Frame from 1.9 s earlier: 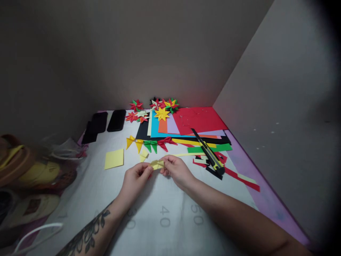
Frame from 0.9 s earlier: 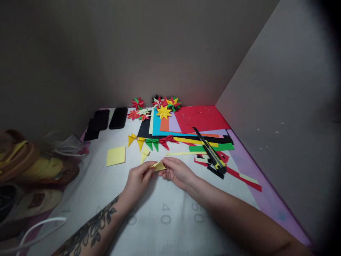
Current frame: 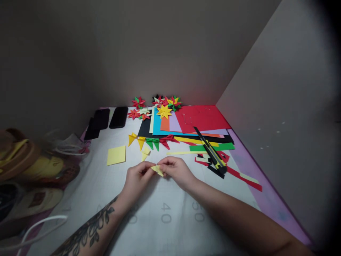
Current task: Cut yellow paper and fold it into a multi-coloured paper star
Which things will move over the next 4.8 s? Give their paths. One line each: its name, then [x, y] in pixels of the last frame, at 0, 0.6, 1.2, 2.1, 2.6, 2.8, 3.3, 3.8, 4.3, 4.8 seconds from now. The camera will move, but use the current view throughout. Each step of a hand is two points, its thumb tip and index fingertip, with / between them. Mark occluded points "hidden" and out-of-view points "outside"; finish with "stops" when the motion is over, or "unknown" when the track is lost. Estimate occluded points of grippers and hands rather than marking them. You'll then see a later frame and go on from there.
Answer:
pale yellow folded paper unit: [158, 169] [158, 168] [158, 167] [158, 167] [159, 166] [158, 168] [159, 162] [160, 163] [159, 165] [158, 169]
right hand: [158, 166]/[158, 166] [161, 161]/[158, 165] [157, 166]/[158, 165] [160, 167]/[160, 165] [161, 166]/[162, 166] [160, 168]/[160, 166] [163, 159]/[163, 162] [166, 156]/[165, 159] [161, 163]/[161, 160] [161, 166]/[161, 168]

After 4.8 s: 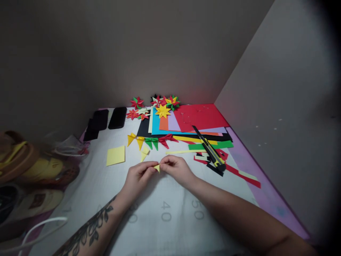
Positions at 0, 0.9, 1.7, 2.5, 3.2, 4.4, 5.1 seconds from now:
left hand: [154, 168]/[158, 165] [157, 170]/[160, 169] [157, 171]/[159, 173] [155, 168]/[156, 171] [160, 171]/[157, 164] [156, 166]/[151, 161] [156, 167]/[155, 166]

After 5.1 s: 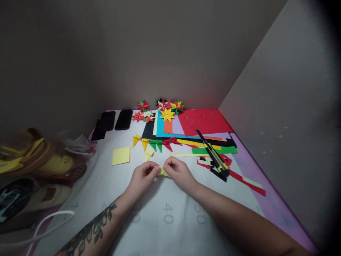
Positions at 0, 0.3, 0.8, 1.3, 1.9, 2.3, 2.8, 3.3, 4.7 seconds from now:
pale yellow folded paper unit: [163, 171] [160, 175] [159, 172] [144, 175] [140, 173] [149, 179] [152, 170] stops
golden yellow folded paper unit: [136, 139] [136, 139] [136, 139] [134, 141] [144, 156] [158, 165] [159, 161] [158, 161] [157, 163]
left hand: [160, 168]/[159, 168] [157, 167]/[157, 172] [159, 170]/[157, 177] [143, 171]/[141, 175] [139, 165]/[140, 167] [150, 172]/[150, 175] [151, 165]/[148, 172] stops
right hand: [164, 165]/[166, 169] [164, 171]/[165, 174] [163, 170]/[165, 173] [134, 138]/[131, 137] [152, 165]/[142, 160] [158, 160]/[156, 158] [161, 156]/[164, 158] [160, 159]/[163, 163] [157, 164]/[161, 168]

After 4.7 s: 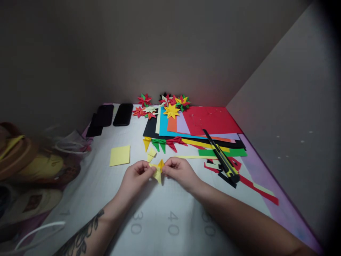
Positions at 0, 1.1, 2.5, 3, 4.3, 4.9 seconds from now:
right hand: [161, 168]/[166, 172] [161, 173]/[169, 179] [163, 173]/[167, 177] [164, 172]/[166, 177] stops

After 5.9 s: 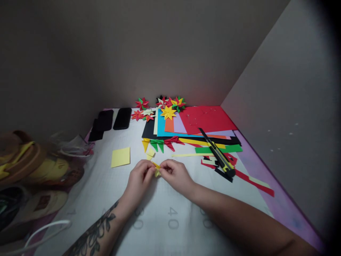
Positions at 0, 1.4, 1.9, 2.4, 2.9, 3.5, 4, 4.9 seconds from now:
pale yellow folded paper unit: [157, 172] [157, 172] [159, 175] [160, 176] [158, 176] [161, 170] [167, 160] [171, 154]
golden yellow folded paper unit: [156, 166] [156, 166] [157, 165] [160, 166] [161, 166] [167, 162] [174, 153] [178, 150]
green folded paper unit: [154, 144] [154, 144] [154, 144] [154, 144] [154, 144] [154, 144] [154, 144] [162, 146]
left hand: [154, 167]/[156, 170] [154, 167]/[154, 172] [156, 169]/[153, 170] [157, 170]/[157, 169] [151, 167]/[151, 172] [156, 170]/[156, 176] [153, 138]/[154, 139] [163, 151]/[159, 150]
right hand: [161, 170]/[161, 171] [160, 170]/[160, 172] [161, 169]/[161, 172] [161, 170]/[164, 173] [160, 170]/[165, 173] [163, 165]/[166, 169] [170, 156]/[174, 160] [174, 151]/[177, 155]

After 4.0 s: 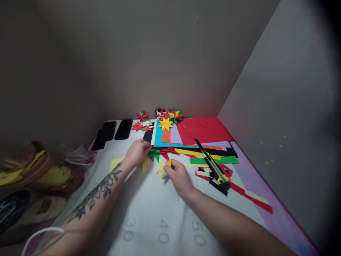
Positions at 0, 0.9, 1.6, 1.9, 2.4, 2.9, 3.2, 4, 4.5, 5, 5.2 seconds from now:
pale yellow folded paper unit: [161, 170] [165, 164] [168, 160] [169, 160] [158, 172] [158, 171] [159, 167] [157, 169] stops
golden yellow folded paper unit: [168, 164] [172, 160] [175, 155] [175, 155] [165, 165] [166, 166] [166, 165] [164, 167] [164, 168] stops
green folded paper unit: [151, 154] [158, 156] [162, 157] [162, 159] [154, 168] [143, 165] [153, 176] [153, 175] [152, 174] [152, 176] [154, 177]
left hand: [149, 148]/[151, 149] [159, 161]/[156, 160] [161, 161]/[161, 161] [160, 160]/[161, 162] [151, 166]/[152, 169] [141, 162]/[140, 164] [151, 172]/[151, 172] [151, 171]/[149, 170] stops
right hand: [164, 166]/[167, 170] [168, 162]/[171, 165] [170, 157]/[171, 158] [170, 156]/[173, 159] [161, 168]/[162, 172] [161, 166]/[162, 170] [163, 164]/[164, 169] [159, 169]/[163, 174] [159, 170]/[162, 176] stops

